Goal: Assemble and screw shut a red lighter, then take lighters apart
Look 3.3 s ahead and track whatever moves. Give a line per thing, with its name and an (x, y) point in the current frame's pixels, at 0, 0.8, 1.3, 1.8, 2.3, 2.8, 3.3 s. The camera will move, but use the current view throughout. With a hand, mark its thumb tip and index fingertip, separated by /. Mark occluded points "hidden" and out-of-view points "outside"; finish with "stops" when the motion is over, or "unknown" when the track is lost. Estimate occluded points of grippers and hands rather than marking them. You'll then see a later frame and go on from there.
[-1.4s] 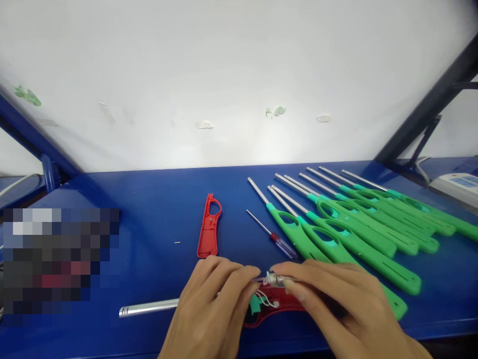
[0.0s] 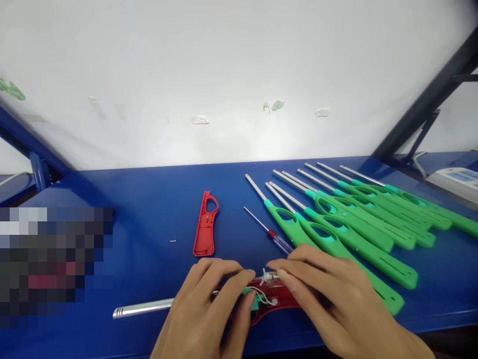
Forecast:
red long-nozzle lighter: (252, 299) (253, 292) (250, 289) (250, 287) stops
left hand: (239, 291)/(254, 273) (249, 301)/(254, 281) (243, 297)/(251, 279) (241, 295)/(248, 276) (236, 295)/(248, 278) (237, 294)/(253, 280) (237, 296)/(249, 283)
right hand: (288, 275)/(268, 264) (293, 279)/(272, 274) (285, 277)/(268, 271) (286, 276)/(267, 274) (289, 273)/(262, 272) stops

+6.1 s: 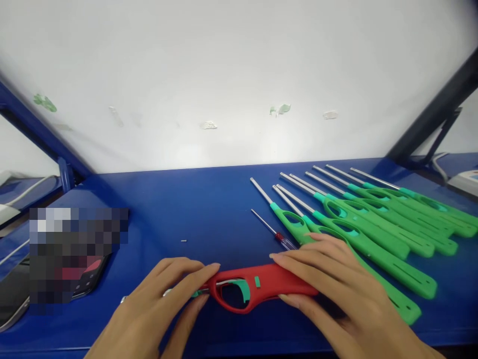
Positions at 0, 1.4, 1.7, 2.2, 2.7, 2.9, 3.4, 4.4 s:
red long-nozzle lighter: (240, 288) (240, 292) (241, 292) (240, 287) (238, 287) (252, 290) (261, 301) (239, 284)
left hand: (208, 297)/(217, 269) (202, 287)/(222, 283) (208, 284)/(223, 286) (204, 283)/(222, 286) unknown
right hand: (287, 287)/(277, 262) (284, 294)/(273, 266) (288, 290)/(272, 269) (285, 294)/(270, 264) (283, 293)/(271, 268) (278, 298)/(271, 268) (295, 316)/(275, 277) (295, 298)/(281, 267)

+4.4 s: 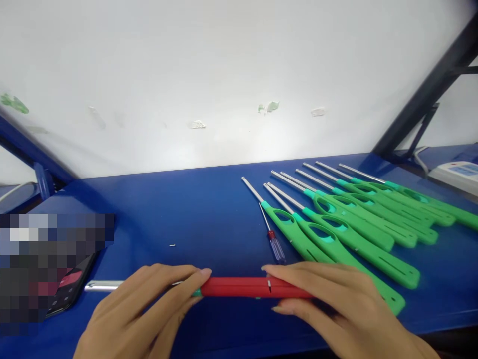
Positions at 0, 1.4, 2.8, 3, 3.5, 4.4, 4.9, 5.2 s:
red long-nozzle lighter: (228, 288) (228, 299) (216, 286) (200, 273) (204, 274) stops
small screwdriver with clear blue and red handle: (271, 235) (271, 236) (275, 241) (276, 248) (294, 247) (315, 282) (316, 271) (317, 281)
tiny silver screw: (173, 245) (173, 245) hidden hidden (240, 259) (244, 264) (253, 272) (258, 280)
left hand: (189, 300)/(207, 276) (165, 227)/(167, 223) (261, 302)/(284, 297) (242, 277)/(264, 270) (232, 264)/(245, 253) (233, 266)/(246, 262) (238, 270)/(256, 253) (242, 276)/(264, 259)
right hand: (284, 298)/(270, 268) (293, 261)/(280, 249) (286, 261)/(273, 252) (281, 264)/(273, 256) (322, 271)/(304, 256) (365, 290)/(339, 284) (352, 270)/(346, 255) (331, 294)/(335, 260)

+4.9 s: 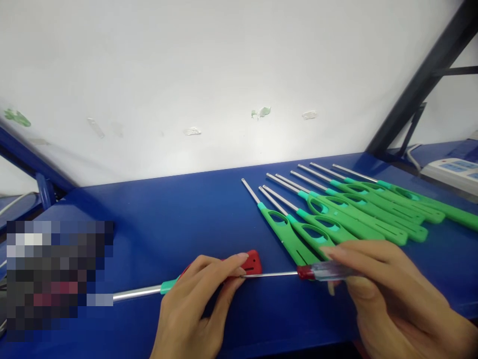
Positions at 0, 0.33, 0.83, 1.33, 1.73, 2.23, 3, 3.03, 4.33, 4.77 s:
small screwdriver with clear blue and red handle: (303, 272) (303, 282) (303, 287) (282, 276) (275, 261) (269, 246) (268, 243) (268, 243) (274, 235) (275, 245)
left hand: (232, 274)/(248, 257) (236, 280)/(255, 262) (240, 288)/(262, 267) (249, 271)/(269, 251) (250, 255)/(263, 262) (249, 260)/(263, 254) (241, 274)/(252, 260) (242, 274)/(253, 260) (249, 279)/(259, 255) (249, 278)/(261, 263)
right hand: (337, 270)/(328, 255) (317, 293)/(318, 261) (318, 296)/(321, 277) (288, 276)/(257, 271) (285, 258)/(250, 248) (284, 251)/(254, 231) (281, 246)/(251, 224) (281, 246)/(251, 225) (285, 239)/(260, 211) (277, 261)/(245, 255)

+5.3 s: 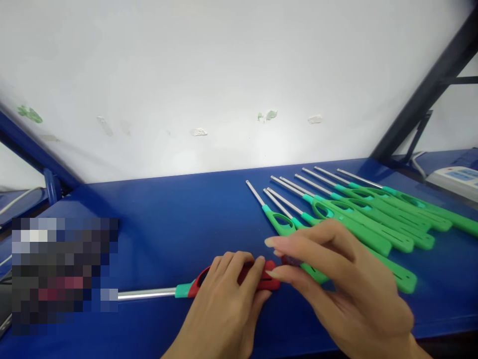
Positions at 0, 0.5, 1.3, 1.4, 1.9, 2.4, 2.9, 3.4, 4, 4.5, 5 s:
small screwdriver with clear blue and red handle: (288, 260) (290, 265) (285, 255) (286, 260) (285, 265) (283, 269) (285, 267) (287, 266) (288, 259) (290, 255) (292, 255)
right hand: (287, 258)/(271, 240) (295, 264)/(280, 247) (300, 253)/(276, 234) (297, 255)/(278, 242) (289, 261)/(275, 259) (298, 266)/(277, 263) (297, 261)/(280, 258) (296, 260)/(278, 254) (310, 270)/(284, 236) (308, 265)/(284, 230) (300, 257)/(284, 226)

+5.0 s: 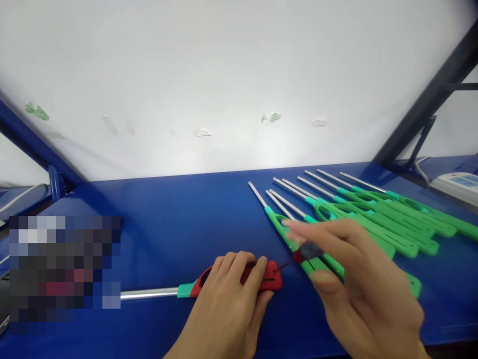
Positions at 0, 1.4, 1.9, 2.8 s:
small screwdriver with clear blue and red handle: (297, 257) (293, 264) (291, 264) (293, 270)
right hand: (305, 260)/(290, 228) (301, 258)/(283, 256) (306, 265)/(280, 246) (291, 267)/(285, 253)

